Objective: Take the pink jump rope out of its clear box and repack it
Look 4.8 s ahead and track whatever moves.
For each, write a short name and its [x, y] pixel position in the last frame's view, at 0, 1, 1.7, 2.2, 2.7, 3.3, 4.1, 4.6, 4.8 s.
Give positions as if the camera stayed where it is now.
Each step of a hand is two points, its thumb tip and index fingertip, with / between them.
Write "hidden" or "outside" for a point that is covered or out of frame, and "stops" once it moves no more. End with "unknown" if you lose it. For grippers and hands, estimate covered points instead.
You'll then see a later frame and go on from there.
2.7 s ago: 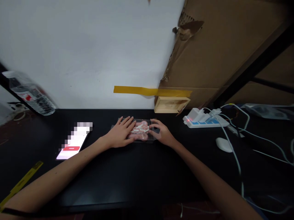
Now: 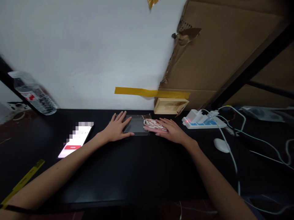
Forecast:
pink and white beaded jump rope: [156, 126] [149, 131] [142, 130] stops
clear plastic box: [135, 125] [137, 116] [136, 113] stops
left hand: [133, 134]/[131, 118] [132, 127]/[133, 117] [137, 137]/[137, 125] [133, 137]/[136, 124] [132, 137]/[137, 126] [133, 130]/[133, 117] [136, 137]/[136, 124] [136, 139]/[139, 126] [137, 139]/[137, 124]
right hand: [157, 134]/[155, 120] [152, 140]/[148, 126] [152, 139]/[151, 122] [151, 137]/[150, 120] [152, 139]/[152, 121] [152, 139]/[151, 121] [149, 140]/[148, 121] unknown

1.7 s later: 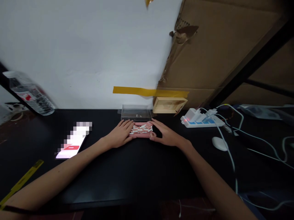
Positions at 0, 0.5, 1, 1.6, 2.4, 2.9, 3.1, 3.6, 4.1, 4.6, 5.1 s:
left hand: [135, 136]/[136, 124] [132, 136]/[135, 124] [131, 137]/[135, 125] [131, 130]/[132, 116] [134, 136]/[135, 123] [135, 139]/[137, 126] [135, 138]/[136, 124] [135, 138]/[136, 123] [142, 142]/[139, 124] [133, 132]/[135, 121] [139, 132]/[149, 132]

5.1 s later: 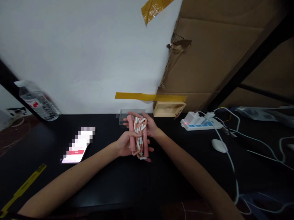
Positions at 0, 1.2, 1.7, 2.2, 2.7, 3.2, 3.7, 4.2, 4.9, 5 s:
pink and white beaded jump rope: [139, 136] [140, 136] [140, 138] [140, 138] [141, 139] [141, 140] [141, 140] [141, 140] [133, 130] [133, 125]
left hand: [141, 136]/[150, 136] [142, 139]/[149, 140] [138, 136]/[151, 137] [137, 135]/[151, 136] [137, 136]/[152, 137] [137, 136]/[152, 138] [137, 136]/[153, 137] [137, 135]/[153, 136] [137, 132]/[141, 135] [137, 133]/[138, 131]
right hand: [141, 110]/[128, 114] [141, 115]/[130, 116] [139, 116]/[130, 117] [141, 115]/[132, 114] [143, 112]/[129, 115] [146, 110]/[129, 115] [147, 110]/[128, 116] [146, 111]/[128, 117] [151, 104]/[134, 108] [152, 105]/[137, 108]

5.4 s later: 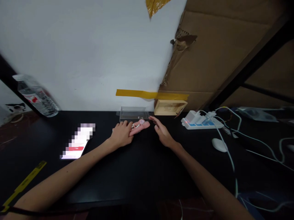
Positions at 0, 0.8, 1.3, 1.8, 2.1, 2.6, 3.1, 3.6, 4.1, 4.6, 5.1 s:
pink and white beaded jump rope: [135, 128] [136, 131] [139, 132] [138, 132] [139, 132] [139, 132] [138, 132] [139, 133] [146, 133] [154, 131] [154, 131]
clear plastic box: [135, 114] [135, 114] [135, 114] [135, 114] [135, 114] [135, 114] [135, 114] [135, 114] [135, 114] [127, 119] [124, 123]
left hand: [132, 134]/[133, 125] [138, 139]/[137, 125] [138, 140]/[136, 126] [133, 140]/[135, 127] [134, 139]/[136, 127] [133, 140]/[135, 124] [134, 140]/[137, 126] [133, 141]/[137, 125] [132, 131]/[133, 119] [128, 128]/[128, 120] [126, 126]/[126, 117]
right hand: [154, 127]/[150, 117] [144, 139]/[143, 123] [150, 137]/[147, 123] [149, 138]/[147, 123] [149, 136]/[147, 123] [148, 139]/[149, 121] [148, 139]/[149, 124] [144, 142]/[142, 126] [150, 141]/[145, 129] [156, 139]/[154, 124] [157, 140]/[154, 123]

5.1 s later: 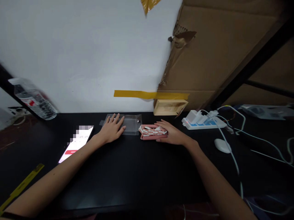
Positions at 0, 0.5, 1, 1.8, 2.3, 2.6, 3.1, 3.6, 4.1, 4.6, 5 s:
pink and white beaded jump rope: [153, 131] [154, 133] [153, 135] [151, 137] [154, 135] [157, 133] [157, 131] [157, 135] [152, 139] [153, 134] [150, 132]
clear plastic box: [123, 124] [123, 126] [124, 127] [121, 125] [125, 127] [124, 127] [124, 128] [124, 126] [126, 129] [127, 133] [128, 133]
left hand: [125, 127]/[124, 118] [125, 129]/[126, 119] [127, 130]/[128, 120] [125, 128]/[124, 118] [127, 131]/[128, 120] [127, 130]/[126, 120] [131, 140]/[128, 118] [131, 135]/[129, 117] [130, 139]/[131, 120] [131, 146]/[135, 124] [135, 146]/[136, 124]
right hand: [157, 140]/[154, 124] [160, 142]/[155, 127] [160, 143]/[154, 128] [158, 145]/[151, 128] [160, 143]/[154, 127] [163, 140]/[159, 126] [160, 140]/[157, 121] [161, 144]/[155, 129] [159, 149]/[151, 132] [157, 143]/[152, 128] [152, 142]/[150, 126]

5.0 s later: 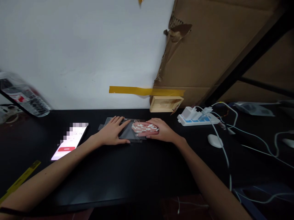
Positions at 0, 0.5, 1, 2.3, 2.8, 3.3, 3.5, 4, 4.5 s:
pink and white beaded jump rope: [146, 128] [146, 128] [142, 128] [143, 128] [137, 129] [137, 128] [136, 129] [132, 131] [132, 131]
right hand: [147, 138]/[145, 123] [156, 134]/[152, 117] [147, 131]/[147, 117] [159, 137]/[156, 118] [149, 139]/[147, 120] [150, 138]/[148, 121] [149, 140]/[146, 121] [141, 141]/[140, 123] [142, 138]/[140, 125]

